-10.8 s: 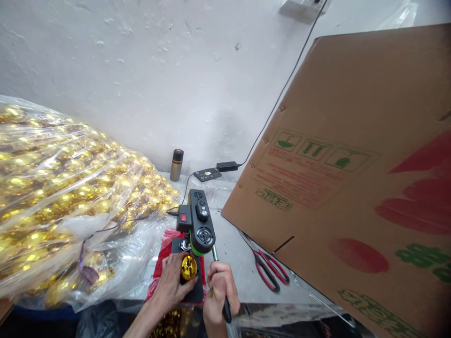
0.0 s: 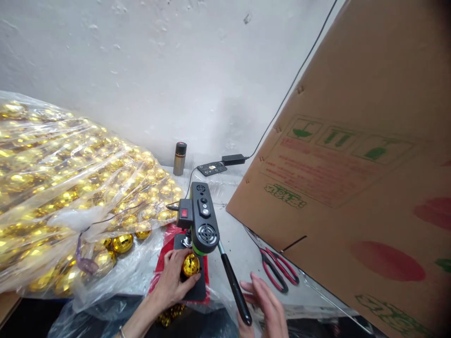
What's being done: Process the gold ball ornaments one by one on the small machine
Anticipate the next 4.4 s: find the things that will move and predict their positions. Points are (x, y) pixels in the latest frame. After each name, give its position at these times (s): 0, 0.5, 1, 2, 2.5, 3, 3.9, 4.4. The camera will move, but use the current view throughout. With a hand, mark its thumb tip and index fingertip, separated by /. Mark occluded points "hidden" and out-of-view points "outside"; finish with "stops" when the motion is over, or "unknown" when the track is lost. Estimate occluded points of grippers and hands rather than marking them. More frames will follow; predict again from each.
gold ball ornament: (191, 265) (192, 266) (192, 267) (193, 266) (178, 313) hidden hidden hidden
gold ball ornament: (143, 233) (143, 233) (143, 233) (143, 233) (143, 233) (147, 233) (187, 264) (190, 267)
black-handled machine lever: (235, 286) (233, 289) (229, 289) (223, 289) hidden hidden (233, 287) (231, 293)
left hand: (191, 272)/(190, 254) (192, 276)/(192, 256) (192, 277)/(193, 257) (192, 276)/(193, 256) (177, 296)/(173, 266) (151, 233)/(153, 226) (188, 271)/(184, 252) (191, 274)/(190, 258)

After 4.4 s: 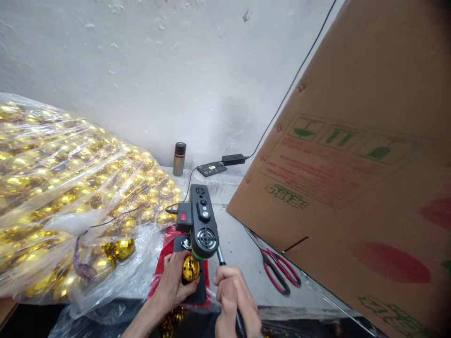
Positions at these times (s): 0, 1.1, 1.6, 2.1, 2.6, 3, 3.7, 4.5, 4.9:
gold ball ornament: (190, 269) (190, 268) (189, 270) (178, 313) hidden hidden hidden hidden hidden
gold ball ornament: hidden hidden hidden (168, 219) (171, 248) (187, 262) (188, 267) (192, 271) (191, 268)
black-handled machine lever: (231, 296) (224, 293) (234, 287) (227, 290) (234, 286) (235, 287) (235, 290) (234, 293) (230, 293)
left hand: (190, 276)/(189, 260) (190, 276)/(190, 259) (189, 284)/(188, 259) (165, 222)/(164, 213) (173, 246)/(167, 238) (188, 268)/(181, 251) (187, 276)/(183, 253) (189, 282)/(190, 258) (191, 280)/(190, 255)
right hand: (225, 278)/(209, 299) (220, 290)/(205, 301) (227, 270)/(211, 291) (223, 274)/(206, 296) (228, 264)/(212, 290) (228, 265)/(213, 290) (230, 268)/(214, 294) (231, 270)/(211, 296) (228, 278)/(210, 306)

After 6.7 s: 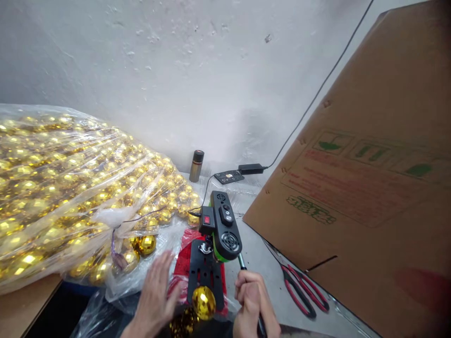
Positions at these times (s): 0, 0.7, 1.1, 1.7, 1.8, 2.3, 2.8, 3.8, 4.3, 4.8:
gold ball ornament: (147, 243) (182, 262) (201, 269) (207, 274) (207, 274) (207, 274) (207, 274) (208, 272) (192, 315) hidden
black-handled machine lever: (251, 295) (261, 290) (262, 293) (259, 296) (254, 301) (246, 301) (245, 301) (246, 302) (249, 292) (250, 297)
left hand: (176, 283)/(172, 255) (183, 260)/(179, 247) (199, 272)/(197, 257) (205, 280)/(206, 265) (203, 282)/(205, 266) (204, 283)/(206, 268) (205, 282)/(206, 267) (206, 282)/(207, 265) (167, 249)/(169, 236) unknown
right hand: (247, 282)/(232, 301) (253, 267)/(237, 290) (255, 267)/(238, 291) (253, 277)/(236, 294) (251, 287)/(234, 309) (246, 296)/(227, 307) (245, 297)/(226, 306) (245, 289)/(227, 305) (247, 279)/(228, 299) (247, 282)/(230, 304)

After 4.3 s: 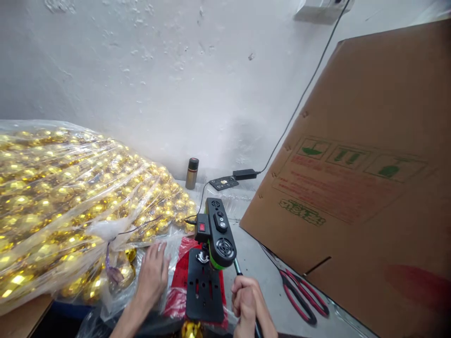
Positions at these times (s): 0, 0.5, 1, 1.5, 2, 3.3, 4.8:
gold ball ornament: hidden hidden (194, 273) (201, 286) (206, 284) (206, 284) hidden
black-handled machine lever: (247, 300) (247, 305) (256, 295) (253, 302) (247, 307) (243, 310) (250, 302)
right hand: (244, 286)/(227, 308) (244, 289)/(228, 313) (250, 271)/(234, 295) (246, 279)/(232, 298) (244, 296)/(229, 318) (241, 306)/(226, 317) (243, 284)/(230, 302)

